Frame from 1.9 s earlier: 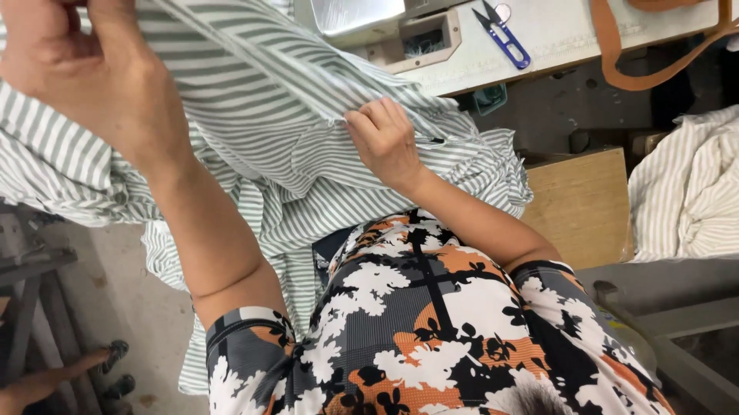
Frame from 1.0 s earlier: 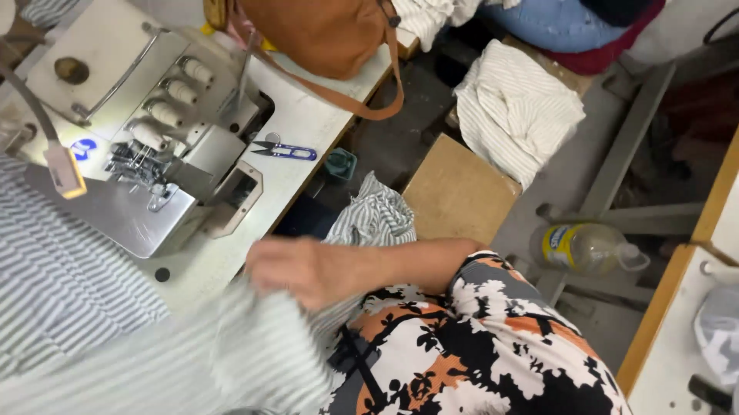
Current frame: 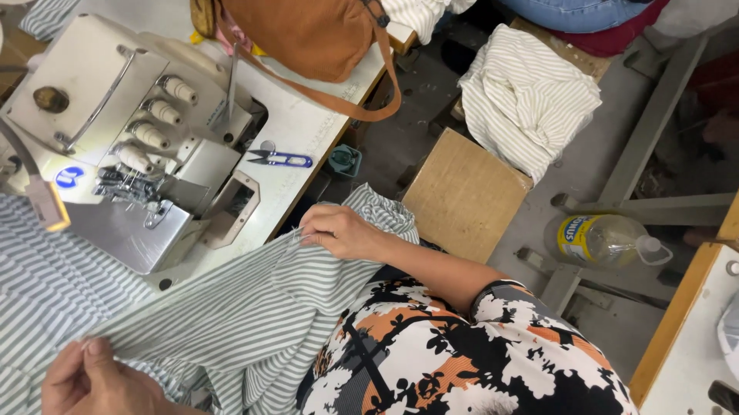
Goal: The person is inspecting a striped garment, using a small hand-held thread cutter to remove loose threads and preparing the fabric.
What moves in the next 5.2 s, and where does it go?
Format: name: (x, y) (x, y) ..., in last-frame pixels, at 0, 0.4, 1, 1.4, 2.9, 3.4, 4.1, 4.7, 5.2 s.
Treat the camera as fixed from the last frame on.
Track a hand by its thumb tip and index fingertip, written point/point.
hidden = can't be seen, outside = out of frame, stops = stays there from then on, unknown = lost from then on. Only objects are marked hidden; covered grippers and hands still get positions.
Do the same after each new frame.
green and white striped garment: (268, 305) (284, 276) (275, 296) (247, 334) (248, 334) (245, 339) (238, 328) (245, 308) (244, 310)
left hand: (97, 336)/(80, 344) (175, 254)/(163, 258) (163, 290)/(159, 292) (192, 300)/(206, 298) (174, 306)/(167, 308) (191, 302)/(179, 301) (142, 259)/(146, 259) (140, 222)/(141, 224) (161, 243)/(156, 227)
right hand: (303, 237)/(303, 236) (329, 224)/(334, 219) (319, 231)/(328, 225) (204, 293)/(198, 290) (224, 294)/(229, 292) (199, 301)/(194, 294) (157, 243)/(159, 246) (162, 205)/(171, 205) (208, 245)/(224, 249)

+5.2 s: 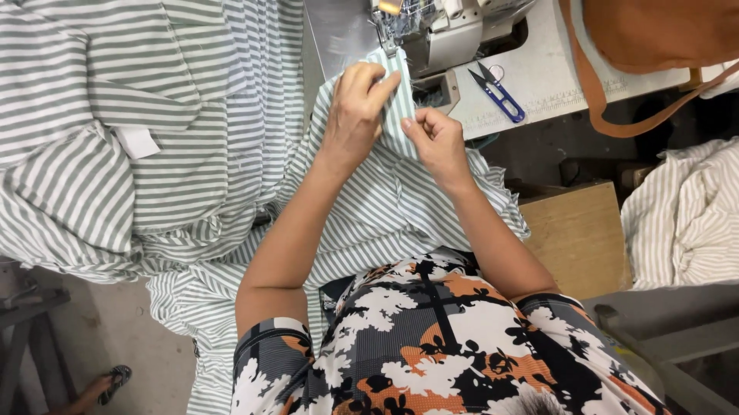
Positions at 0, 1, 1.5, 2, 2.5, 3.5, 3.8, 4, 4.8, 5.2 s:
green and white striped garment: (387, 198) (387, 169) (343, 189) (379, 200) (384, 206) (348, 195) (342, 184) (346, 193) (354, 192) (378, 190)
left hand: (377, 87)/(393, 71) (366, 170)/(335, 149) (242, 79)/(234, 75) (380, 163)/(374, 151) (386, 170)/(376, 176) (377, 176)/(382, 173) (390, 176)/(386, 176) (401, 184)/(397, 176) (414, 197)/(419, 187) (372, 102)/(375, 77)
right hand: (403, 121)/(411, 136) (408, 153)/(426, 157) (386, 214)/(389, 214) (403, 188)/(400, 185) (402, 177)/(400, 182) (407, 175)/(405, 165) (387, 160)/(387, 158) (401, 185)/(396, 182) (410, 177)/(411, 196) (412, 182)/(422, 204)

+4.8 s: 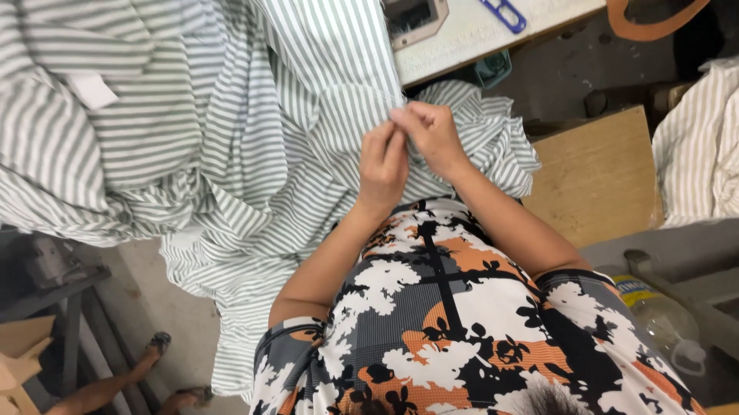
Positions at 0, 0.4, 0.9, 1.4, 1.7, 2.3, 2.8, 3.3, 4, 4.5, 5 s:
green and white striped garment: (337, 133) (361, 127) (347, 97) (336, 92) (363, 110) (363, 112) (361, 109) (343, 127) (348, 96) (352, 100) (364, 102)
left hand: (402, 133)/(406, 120) (339, 20)/outside outside outside (364, 1)/outside outside (335, 24)/(325, 12) (216, 96)/(211, 98) (252, 25)/(252, 14) (288, 32)/(273, 10) (336, 22)/(338, 1)
right hand: (398, 111)/(401, 133) (399, 116)/(413, 141) (384, 68)/(400, 94) (371, 10)/(390, 39) (378, 17)/(382, 41) outside/(384, 32) (376, 26)/(402, 50) (402, 188)/(424, 185) (392, 78)/(397, 71) (387, 40)/(383, 43) (380, 12)/(380, 26)

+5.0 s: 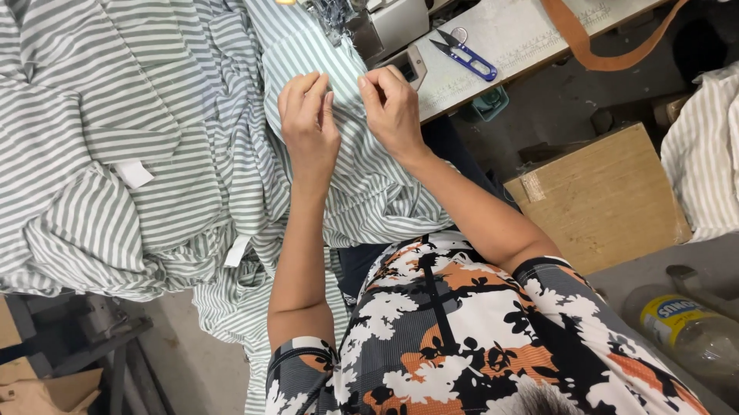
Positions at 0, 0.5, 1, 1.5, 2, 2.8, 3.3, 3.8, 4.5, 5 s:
green and white striped garment: (358, 156) (365, 157) (362, 159) (364, 163) (320, 126) (373, 174) (373, 167) (376, 173) (320, 145) (361, 165)
left hand: (326, 94)/(326, 78) (344, 83)/(348, 67) (345, 86)/(354, 64) (343, 93)/(352, 68) (361, 110)/(360, 105) (350, 79)/(349, 80) (351, 84)/(349, 83) (350, 92)/(349, 85) (366, 125)/(368, 120) (339, 93)/(341, 77)
right hand: (363, 81)/(365, 91) (363, 90)/(372, 100) (359, 87)/(368, 96) (365, 100)/(376, 105) (367, 135)/(363, 131) (361, 116)/(361, 114) (367, 103)/(369, 89) (365, 109)/(359, 115) (372, 110)/(382, 120) (359, 94)/(362, 105)

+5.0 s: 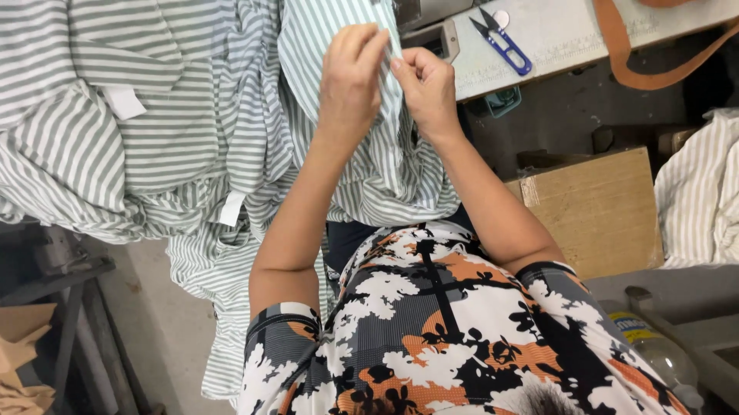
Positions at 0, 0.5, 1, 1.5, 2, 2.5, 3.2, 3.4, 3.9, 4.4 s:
green and white striped garment: (381, 138) (375, 132) (368, 126) (363, 128) (373, 129) (374, 131) (376, 125) (373, 120) (380, 119) (372, 116)
left hand: (375, 54)/(382, 37) (373, 44)/(380, 15) (361, 42)/(379, 18) (361, 30)/(378, 7) (352, 40)/(378, 17) (351, 45)/(379, 15) (338, 121)/(348, 121) (351, 100)/(345, 82) (358, 70)/(353, 59) (333, 88)/(332, 94)
right hand: (394, 61)/(394, 74) (390, 48)/(390, 60) (387, 38)/(389, 52) (386, 29)/(394, 52) (402, 62)/(399, 69) (395, 50)/(401, 67) (387, 61)/(401, 74) (389, 61)/(401, 73) (388, 65)/(404, 80) (394, 61)/(409, 78)

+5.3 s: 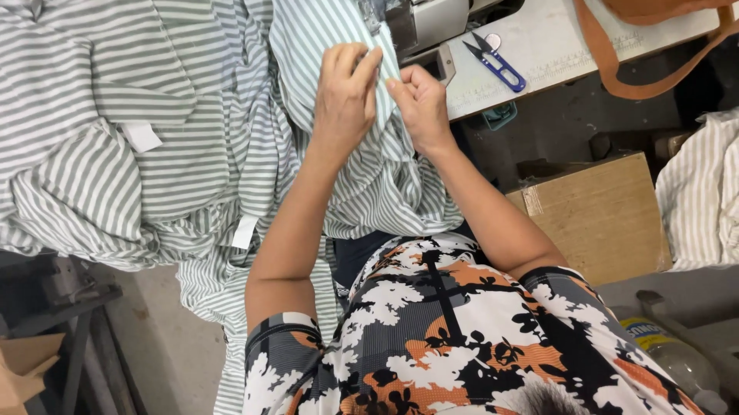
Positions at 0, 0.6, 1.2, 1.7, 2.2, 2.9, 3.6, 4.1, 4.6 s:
green and white striped garment: (379, 150) (370, 150) (377, 155) (368, 139) (362, 137) (377, 140) (381, 140) (380, 138) (376, 155)
left hand: (372, 71)/(377, 53) (368, 71)/(372, 67) (369, 67)/(376, 58) (309, 100)/(300, 77) (269, 115)/(275, 116) (352, 121)/(357, 123) (348, 81)/(340, 79) (349, 95)/(339, 81) (349, 84)/(370, 81)
right hand: (389, 82)/(398, 94) (384, 70)/(397, 89) (391, 98)/(391, 105) (410, 99)/(414, 110) (408, 97)/(415, 109) (402, 83)/(411, 101) (403, 82)/(408, 98) stops

